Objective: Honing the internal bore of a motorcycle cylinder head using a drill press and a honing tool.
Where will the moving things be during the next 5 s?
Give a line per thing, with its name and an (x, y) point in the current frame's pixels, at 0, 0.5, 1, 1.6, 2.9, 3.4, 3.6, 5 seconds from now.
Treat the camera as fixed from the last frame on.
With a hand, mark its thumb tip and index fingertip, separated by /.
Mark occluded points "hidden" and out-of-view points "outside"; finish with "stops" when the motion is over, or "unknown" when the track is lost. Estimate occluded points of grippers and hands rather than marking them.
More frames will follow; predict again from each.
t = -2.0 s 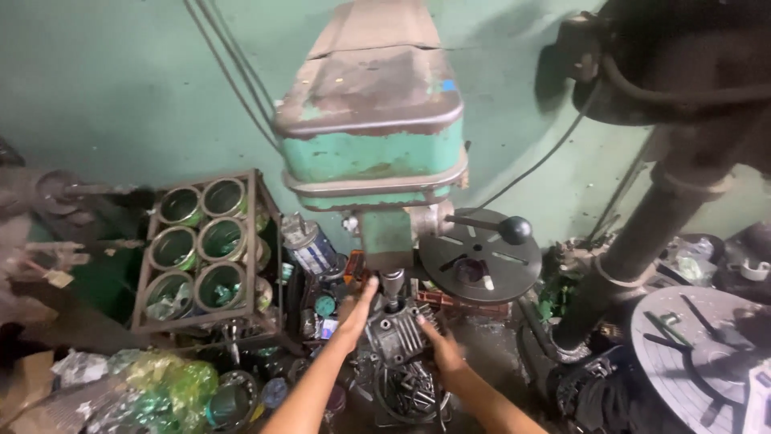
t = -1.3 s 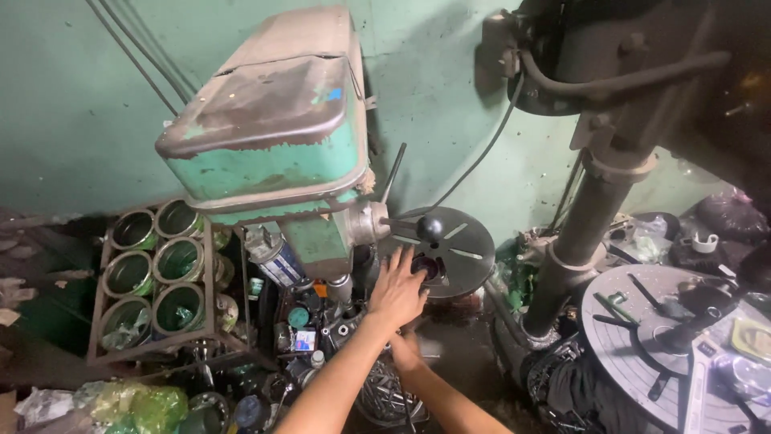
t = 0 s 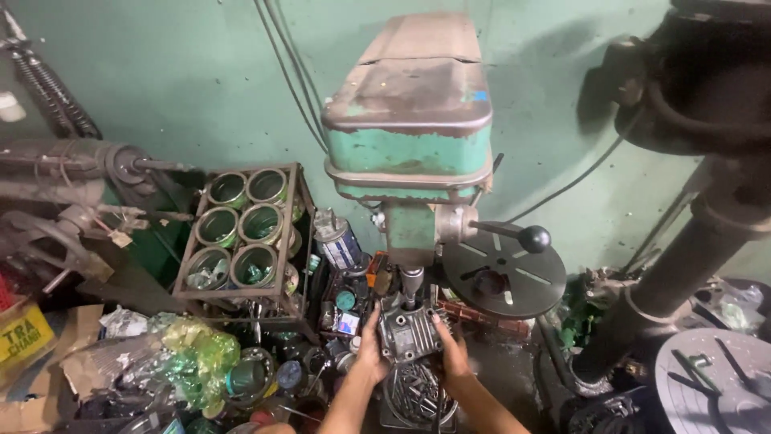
left hand: (381, 304)/(408, 310) (377, 298)/(396, 312) (373, 298)/(400, 313) (365, 173)/(370, 156) (403, 281)/(399, 294) (404, 282)/(394, 293) stops

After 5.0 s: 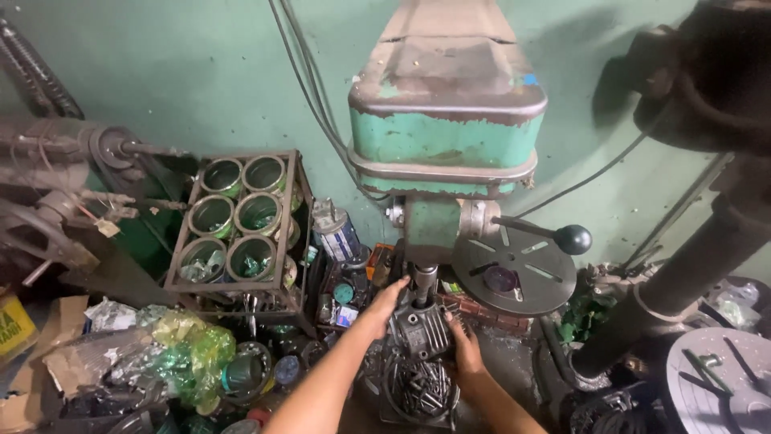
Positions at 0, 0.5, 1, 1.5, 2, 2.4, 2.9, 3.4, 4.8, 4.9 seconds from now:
right hand: (449, 315)/(457, 324) (447, 318)/(442, 324) (447, 317)/(442, 325) (448, 312)/(457, 327) (448, 315)/(441, 324) (449, 315)/(449, 321) (448, 315)/(441, 320) (450, 315)/(442, 322) (449, 314)/(441, 323) (450, 314)/(451, 324)

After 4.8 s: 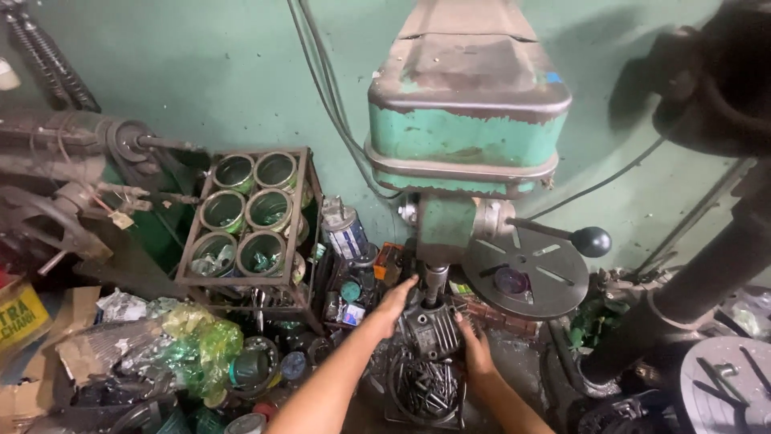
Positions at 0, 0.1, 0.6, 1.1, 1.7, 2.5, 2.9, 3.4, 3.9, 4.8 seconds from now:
left hand: (418, 274)/(406, 283) (420, 274)/(405, 283) (422, 277)/(403, 288) (425, 272)/(412, 277) (427, 285)/(419, 293) (430, 285)/(417, 295) (427, 287)/(413, 295) (428, 286)/(415, 293) (431, 288)/(416, 299) (427, 287)/(412, 294)
right hand: (458, 316)/(449, 324) (458, 315)/(459, 326) (459, 314)/(469, 320) (461, 314)/(472, 324) (462, 316)/(476, 326) (463, 312)/(466, 326) (462, 309)/(473, 323) (461, 311)/(462, 325) (457, 307)/(468, 321) (465, 314)/(479, 323)

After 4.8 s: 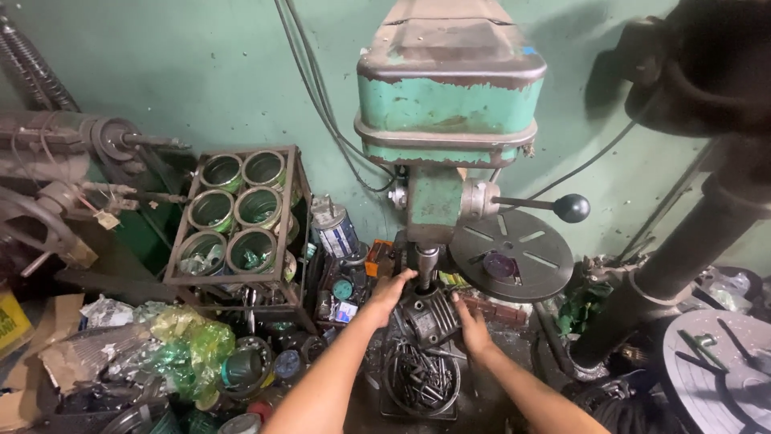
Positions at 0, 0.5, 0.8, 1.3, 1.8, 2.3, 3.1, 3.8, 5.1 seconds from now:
left hand: (418, 272)/(403, 281) (416, 271)/(406, 279) (418, 271)/(389, 271) (415, 273)/(406, 279) (415, 273)/(410, 271) (415, 272)/(402, 280) stops

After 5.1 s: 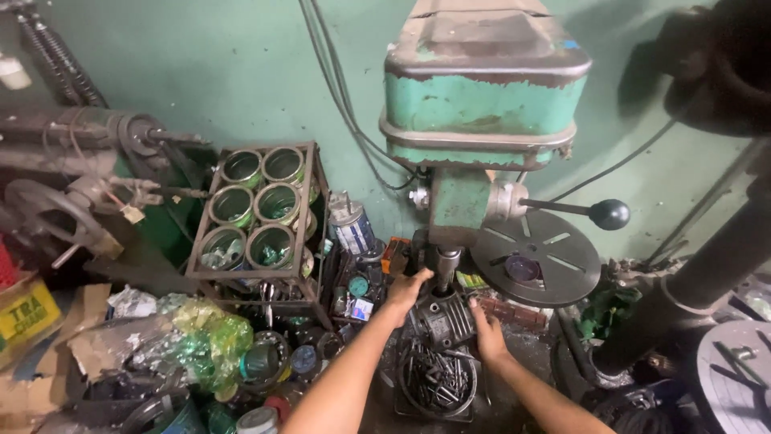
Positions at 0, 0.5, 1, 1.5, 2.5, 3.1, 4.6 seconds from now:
left hand: (433, 271)/(424, 280) (429, 271)/(410, 273) (427, 270)/(423, 282) (428, 267)/(414, 277) (431, 266)/(416, 278) (434, 266)/(418, 275) (431, 268)/(422, 275)

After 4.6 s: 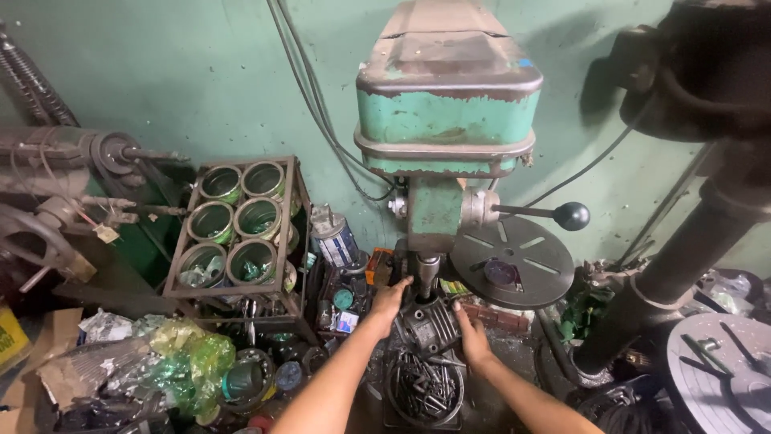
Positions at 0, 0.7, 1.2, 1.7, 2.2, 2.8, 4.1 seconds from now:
right hand: (458, 304)/(470, 319) (455, 302)/(454, 315) (457, 304)/(466, 318) (458, 302)/(467, 315) (456, 303)/(463, 317) (457, 304)/(470, 317) (457, 302)/(462, 316)

